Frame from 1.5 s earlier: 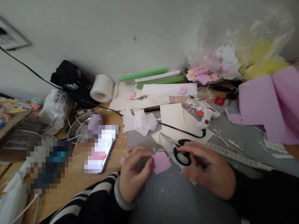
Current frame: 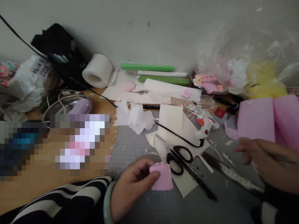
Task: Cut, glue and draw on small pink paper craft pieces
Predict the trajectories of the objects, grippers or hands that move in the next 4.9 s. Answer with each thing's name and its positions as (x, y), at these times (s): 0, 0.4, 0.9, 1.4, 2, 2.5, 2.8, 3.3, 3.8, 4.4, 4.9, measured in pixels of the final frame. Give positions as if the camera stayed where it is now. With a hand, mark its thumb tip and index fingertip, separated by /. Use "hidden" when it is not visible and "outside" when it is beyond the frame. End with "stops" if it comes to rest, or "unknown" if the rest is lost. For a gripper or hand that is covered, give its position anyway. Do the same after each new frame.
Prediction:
small pink paper craft piece: (162, 177) (167, 189) (168, 193) (168, 190) (167, 187) (167, 183) (165, 182) (166, 179) (164, 185) (167, 200) (165, 203)
left hand: (162, 173)/(158, 175) (164, 184)/(162, 187) (166, 190)/(167, 198) (162, 189)/(164, 185) (161, 185)/(160, 188) (159, 178)/(162, 185) (174, 202)/(167, 179) (167, 186)/(168, 179) (163, 182)/(163, 179) (171, 202)/(165, 198) (169, 200)/(156, 206)
right hand: (243, 145)/(239, 149) (176, 186)/(178, 190) (173, 184)/(178, 186) (176, 189)/(176, 196) (171, 191)/(173, 191) (174, 189)/(170, 194) (175, 187)/(170, 193) (174, 183)/(170, 191) (172, 185)/(172, 191) (173, 187)/(173, 196) (168, 196)/(173, 204)

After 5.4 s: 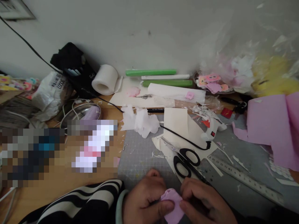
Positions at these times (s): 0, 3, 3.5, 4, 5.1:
small pink paper craft piece: (173, 206) hidden (162, 184) stops
black-handled scissors: (180, 156) (192, 162) outside hidden outside
left hand: (178, 203)/(163, 214) (207, 191)/(204, 187) outside outside (272, 154)/(273, 144)
right hand: (180, 199)/(189, 210) (250, 211)/(229, 223) unknown

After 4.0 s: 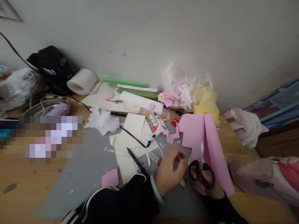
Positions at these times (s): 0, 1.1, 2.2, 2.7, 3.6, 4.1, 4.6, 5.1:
black-handled scissors: hidden (202, 166) (188, 161) (187, 161) (185, 162) (191, 162) (198, 160) (197, 160)
large pink paper sheet: (202, 140) (202, 140) (204, 150) (205, 149) (204, 150) (204, 149) (204, 146) (203, 146)
left hand: (185, 161)/(188, 159) (183, 150)/(187, 144) (183, 142)/(183, 139) stops

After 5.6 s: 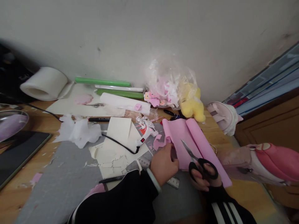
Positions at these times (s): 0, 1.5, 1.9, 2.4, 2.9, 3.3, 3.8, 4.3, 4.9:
black-handled scissors: (198, 163) (180, 168) (179, 168) (178, 170) (185, 166) (196, 168) (189, 160) (189, 159) (194, 161)
left hand: (173, 158)/(175, 149) (173, 142)/(172, 139) (173, 142)/(172, 139) (170, 140)/(170, 137) (171, 141)/(171, 140) (169, 141)/(169, 138) (170, 141)/(171, 138) stops
right hand: (202, 163)/(200, 178) (188, 172)/(171, 182) (185, 173)/(167, 179) (179, 175)/(168, 179) (190, 167)/(180, 182) (201, 167)/(193, 185) (194, 159)/(189, 174) (193, 158)/(191, 171) (198, 161)/(196, 174)

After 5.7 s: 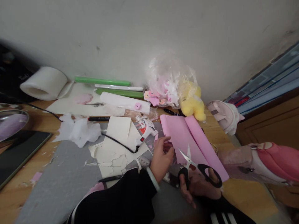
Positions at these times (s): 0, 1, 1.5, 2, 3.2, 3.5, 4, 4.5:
black-handled scissors: (193, 167) (179, 166) (178, 164) (176, 166) (187, 159) (188, 159) (188, 159) (191, 156)
left hand: (173, 143)/(171, 138) (169, 140)/(167, 136) (169, 140)/(167, 136) (168, 139)/(166, 136) (168, 139)/(169, 138) (172, 146)/(172, 138) (172, 147)/(173, 137) (172, 142)/(171, 138)
right hand: (207, 167)/(184, 183) (185, 167)/(170, 179) (183, 164)/(171, 176) (180, 168)/(174, 176) (191, 158)/(189, 172) (190, 158)/(189, 171) (188, 160)/(190, 170) (190, 156)/(188, 166)

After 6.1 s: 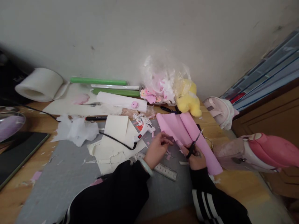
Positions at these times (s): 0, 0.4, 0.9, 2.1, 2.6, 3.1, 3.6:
black-handled scissors: (193, 146) (196, 146) (193, 147) (161, 162) hidden hidden hidden
white hot glue gun: (144, 125) (144, 125) (144, 125) (144, 125) (146, 127) (161, 124) hidden
left hand: (172, 138)/(171, 135) (173, 141)/(172, 137) (176, 154)/(175, 148) outside/(110, 205) (70, 214)/(94, 193) (80, 208)/(91, 196) (63, 190)/(75, 185)
right hand: (186, 144)/(184, 143) (188, 143)/(185, 143) (186, 145)/(183, 143) (165, 163)/(165, 156) (136, 133)/(139, 148) (145, 132)/(146, 129) unknown

